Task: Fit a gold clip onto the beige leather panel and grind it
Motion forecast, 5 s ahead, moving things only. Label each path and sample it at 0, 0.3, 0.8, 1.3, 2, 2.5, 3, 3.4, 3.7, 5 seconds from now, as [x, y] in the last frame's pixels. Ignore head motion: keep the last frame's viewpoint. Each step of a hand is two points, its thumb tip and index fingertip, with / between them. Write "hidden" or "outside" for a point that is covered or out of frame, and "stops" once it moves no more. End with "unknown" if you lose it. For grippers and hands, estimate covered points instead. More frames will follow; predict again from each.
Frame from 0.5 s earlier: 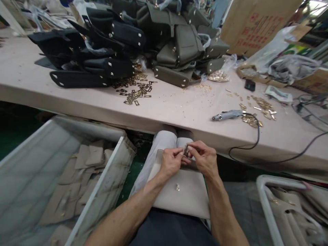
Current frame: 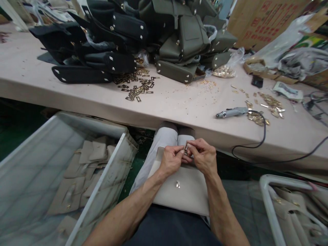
beige leather bag panel: [180, 187] [181, 186] [182, 187] [182, 187] [184, 181] [177, 184] [177, 179] [185, 165] [188, 161] [189, 161]
gray corded rotary tool: [233, 112] [233, 112] [233, 112] [233, 112] [233, 112] [232, 108] [231, 104] [230, 101] [227, 101] [227, 102]
left hand: [188, 151]/[193, 151] [189, 150]/[192, 149] [189, 151]/[193, 149] [189, 150]/[191, 151] [193, 148]/[192, 155] [187, 151]/[188, 157] [185, 149]/[187, 153] [187, 144]/[187, 148] [188, 142]/[188, 146] [189, 143]/[188, 147]
right hand: [189, 145]/[187, 143] [190, 145]/[190, 143] [192, 147]/[189, 144] [192, 146]/[189, 146] [231, 113]/[235, 115] unknown

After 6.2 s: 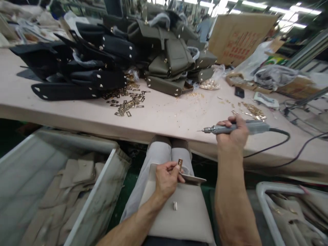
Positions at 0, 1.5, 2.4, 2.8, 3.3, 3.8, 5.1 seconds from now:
gold metal clip: [180, 164] [178, 172] hidden hidden [185, 163] stops
beige leather bag panel: [177, 206] [174, 215] hidden hidden [190, 183] [192, 183] [189, 186]
gray corded rotary tool: [237, 128] hidden [231, 118] [225, 116] [219, 114] stops
left hand: [181, 167]/[182, 170] [180, 173]/[182, 177] unknown

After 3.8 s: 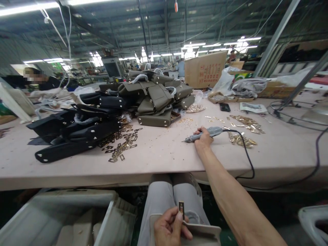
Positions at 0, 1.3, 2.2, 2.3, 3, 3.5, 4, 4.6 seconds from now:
beige leather bag panel: [195, 238] [193, 245] outside outside outside outside stops
right hand: [202, 127]/[204, 130] [206, 125]/[205, 131] [207, 125]/[206, 131] [207, 125]/[207, 131] [206, 127]/[208, 131] [208, 125]/[208, 132] stops

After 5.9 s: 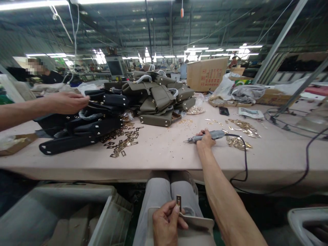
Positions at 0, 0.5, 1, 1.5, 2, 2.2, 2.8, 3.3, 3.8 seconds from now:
gold metal clip: [179, 202] [177, 205] [178, 204] [180, 208] stops
beige leather bag panel: [187, 235] [186, 243] outside outside outside outside outside outside outside
gray corded rotary tool: [207, 137] [211, 139] [214, 140] [217, 144] stops
left hand: [180, 204]/[181, 205] [180, 206]/[181, 207] [180, 207]/[182, 208] [182, 211]/[183, 211] stops
right hand: [208, 127]/[208, 133] [211, 129]/[212, 136] [214, 132]/[215, 137] [217, 135]/[219, 141] [214, 134]/[216, 140] [215, 133]/[215, 140] [214, 135]/[217, 141] stops

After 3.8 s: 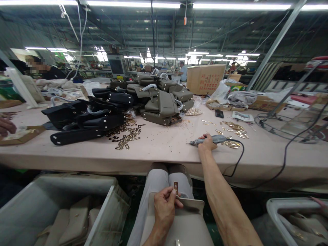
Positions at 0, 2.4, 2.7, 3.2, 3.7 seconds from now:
beige leather bag panel: [180, 226] [181, 245] [180, 244] [178, 243] [177, 242]
gray corded rotary tool: [209, 140] [220, 196] [218, 195] [207, 195] [203, 194]
left hand: [178, 187]/[179, 190] [181, 194]/[182, 199] [176, 192]/[182, 194] [175, 193]/[179, 194] [175, 193]/[179, 194]
right hand: [208, 132]/[210, 138] [208, 180]/[210, 184] [206, 179]/[207, 184] [196, 181]/[197, 185] [192, 180]/[193, 184]

